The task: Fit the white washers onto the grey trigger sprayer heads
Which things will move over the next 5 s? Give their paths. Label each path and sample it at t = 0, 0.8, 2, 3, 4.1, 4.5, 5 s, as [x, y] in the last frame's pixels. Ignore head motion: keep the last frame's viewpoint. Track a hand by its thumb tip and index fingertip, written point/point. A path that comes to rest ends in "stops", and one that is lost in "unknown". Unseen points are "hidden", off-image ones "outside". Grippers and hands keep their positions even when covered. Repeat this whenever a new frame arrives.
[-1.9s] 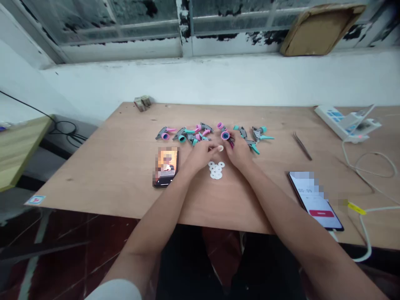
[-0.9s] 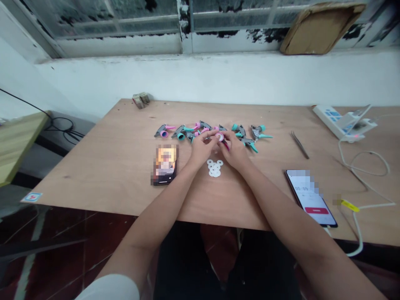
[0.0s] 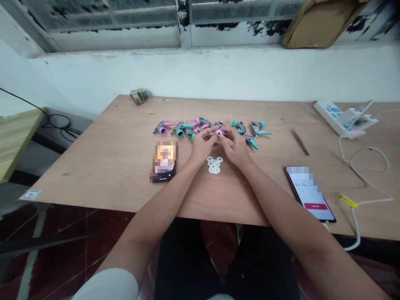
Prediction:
grey and teal trigger sprayer head: [239, 127] [239, 127] [239, 127] [237, 129] [221, 120] [217, 122] [217, 124]
left hand: [220, 134]/[220, 128] [220, 136]/[224, 131] [222, 136]/[224, 131] [217, 167]/[214, 159] [214, 123]/[212, 128] [215, 125]/[208, 122] [216, 126]/[214, 124]
right hand: [220, 138]/[219, 130] [223, 135]/[219, 125] [223, 135]/[218, 129] [230, 138]/[232, 127] [219, 142]/[218, 135] [219, 145]/[215, 140] [219, 146]/[216, 139]

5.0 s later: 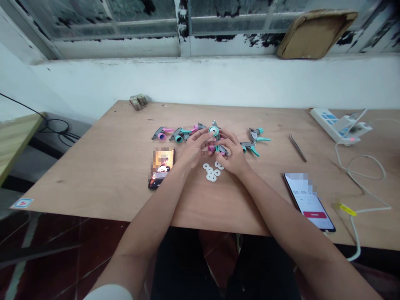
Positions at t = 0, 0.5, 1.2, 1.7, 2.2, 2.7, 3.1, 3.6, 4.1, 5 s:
grey and pink trigger sprayer head: [216, 149] [216, 149] [216, 149] [216, 149] [202, 145] hidden hidden hidden [206, 142] [202, 145]
grey and teal trigger sprayer head: [215, 131] [215, 131] [214, 133] [224, 129] [211, 143] [213, 140] [217, 141] stops
grey and pink trigger sprayer head: [220, 132] [220, 132] [220, 132] [220, 132] [220, 132] [220, 132] [220, 132] [230, 131] [235, 132] [236, 132]
grey and teal trigger sprayer head: [251, 148] [251, 148] [251, 148] [251, 148] [251, 148] [251, 148] [256, 148] [262, 150] stops
white washer: [214, 131] [214, 131] [219, 130] [222, 129] hidden hidden hidden hidden hidden hidden
left hand: [214, 133]/[212, 130] [215, 134]/[211, 128] [210, 137]/[211, 136] [215, 146]/[217, 139] [203, 145]/[202, 141] [208, 146]/[213, 136] [215, 149]/[220, 140] [224, 151]/[221, 139] [211, 138]/[211, 135] [215, 136]/[216, 138]
right hand: [217, 152]/[214, 146] [218, 151]/[215, 147] [218, 154]/[214, 149] [227, 146]/[225, 139] [218, 154]/[214, 149] [219, 150]/[214, 144] [221, 139]/[219, 135] [229, 139]/[224, 138] [227, 141]/[228, 134] [233, 134]/[230, 129]

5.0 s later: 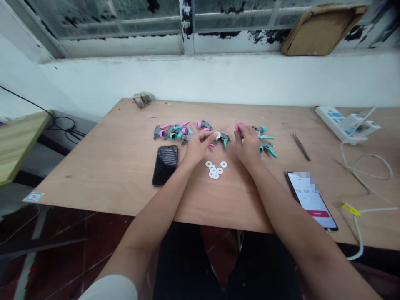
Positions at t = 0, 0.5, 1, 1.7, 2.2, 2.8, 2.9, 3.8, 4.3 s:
grey and pink trigger sprayer head: [240, 129] [217, 133] [219, 135] [225, 138] [226, 139] [239, 136] [239, 136] [225, 140] [225, 140]
grey and teal trigger sprayer head: [267, 149] [267, 149] [267, 149] [267, 149] [267, 149] [267, 149] [267, 149] [243, 140] [227, 140]
white washer: [217, 135] [212, 130] [214, 132] [221, 137] [224, 139] hidden hidden hidden hidden
white washer: hidden hidden hidden hidden [223, 164] [224, 163] [224, 163] [218, 147] [217, 136]
left hand: [219, 133]/[219, 135] [211, 128]/[211, 129] [216, 130]/[214, 129] [222, 137]/[221, 132] [224, 142]/[226, 135] [226, 169]/[228, 166] [227, 168]/[228, 166] [226, 147]/[220, 150] [223, 134]/[223, 132]
right hand: [237, 131]/[233, 127] [226, 140]/[219, 135] [227, 141]/[222, 136] [225, 140]/[221, 134] [225, 141]/[222, 136] [234, 139]/[236, 131] [236, 138]/[237, 130] [238, 142]/[238, 136] [222, 143]/[225, 132]

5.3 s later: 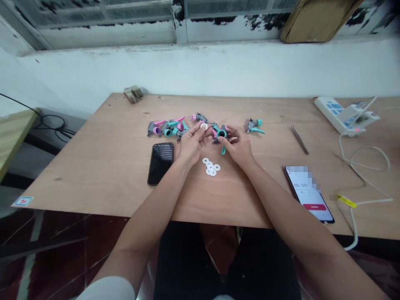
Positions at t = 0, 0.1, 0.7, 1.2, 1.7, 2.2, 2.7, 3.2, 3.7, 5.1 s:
grey and teal trigger sprayer head: [223, 137] [222, 137] [222, 138] [224, 140] [224, 139] [241, 130] [249, 138] stops
grey and teal trigger sprayer head: [254, 127] [254, 127] [254, 127] [254, 127] [254, 127] [254, 127] [254, 127] [271, 110] [233, 135] [225, 132]
white washer: [204, 127] [209, 126] [220, 136] [223, 136] [222, 137] hidden hidden hidden hidden hidden
white washer: hidden hidden hidden hidden hidden hidden [216, 163] [212, 137] [213, 132] [217, 132]
left hand: [205, 126]/[206, 123] [210, 126]/[211, 127] [222, 136]/[218, 137] [225, 142]/[224, 131] [220, 142]/[223, 134] [223, 148]/[221, 143] [219, 166]/[216, 164] [218, 132]/[217, 132] [215, 128]/[216, 131] [219, 132]/[216, 136]
right hand: [218, 138]/[225, 127] [218, 139]/[225, 127] [217, 141]/[221, 129] [222, 138]/[220, 129] [222, 141]/[219, 129] [235, 134]/[237, 124] [252, 130]/[252, 125] [271, 116]/[277, 108] [238, 125]/[237, 126] [226, 131]/[221, 132]

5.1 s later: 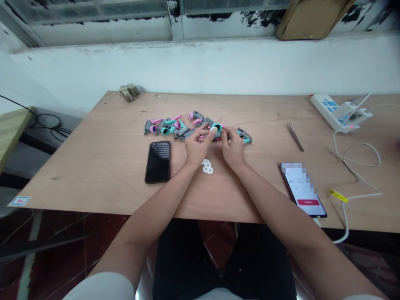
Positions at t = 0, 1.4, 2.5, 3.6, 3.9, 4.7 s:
grey and teal trigger sprayer head: [218, 130] [210, 128] [216, 131] [217, 137] [220, 133] [238, 133]
grey and teal trigger sprayer head: [165, 127] [165, 127] [165, 127] [165, 127] [165, 127] [175, 121]
left hand: [215, 130]/[213, 134] [209, 127]/[207, 122] [215, 134]/[213, 132] [208, 146]/[205, 149] [207, 135]/[202, 145] unknown
right hand: [222, 130]/[218, 130] [217, 128]/[213, 128] [219, 133]/[220, 130] [217, 137]/[211, 131] [204, 142]/[197, 138] [208, 141]/[201, 139]

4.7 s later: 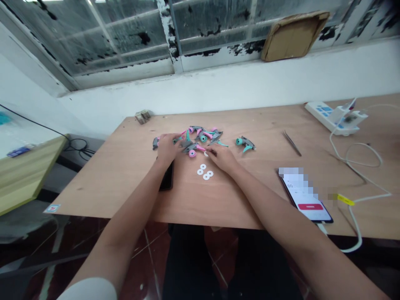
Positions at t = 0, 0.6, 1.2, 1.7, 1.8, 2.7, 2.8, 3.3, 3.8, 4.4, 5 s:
grey and teal trigger sprayer head: [177, 136] [184, 130] [191, 134] [194, 136] [194, 140] [198, 140] [200, 140] [202, 143] [204, 146] [207, 144] [208, 146]
white washer: [206, 153] [186, 163] [208, 143] [210, 143] [209, 144] [201, 146] [200, 146] [204, 146] [205, 144] [208, 142] [209, 144]
right hand: [208, 151]/[202, 150] [189, 162]/[182, 162] [208, 141]/[206, 138] [209, 142]/[207, 138] [209, 141]/[206, 140] [204, 146]/[201, 144] [203, 147]/[201, 147] [203, 146]/[204, 140] [202, 148]/[197, 139] [207, 144]/[203, 139] [209, 147]/[203, 142]

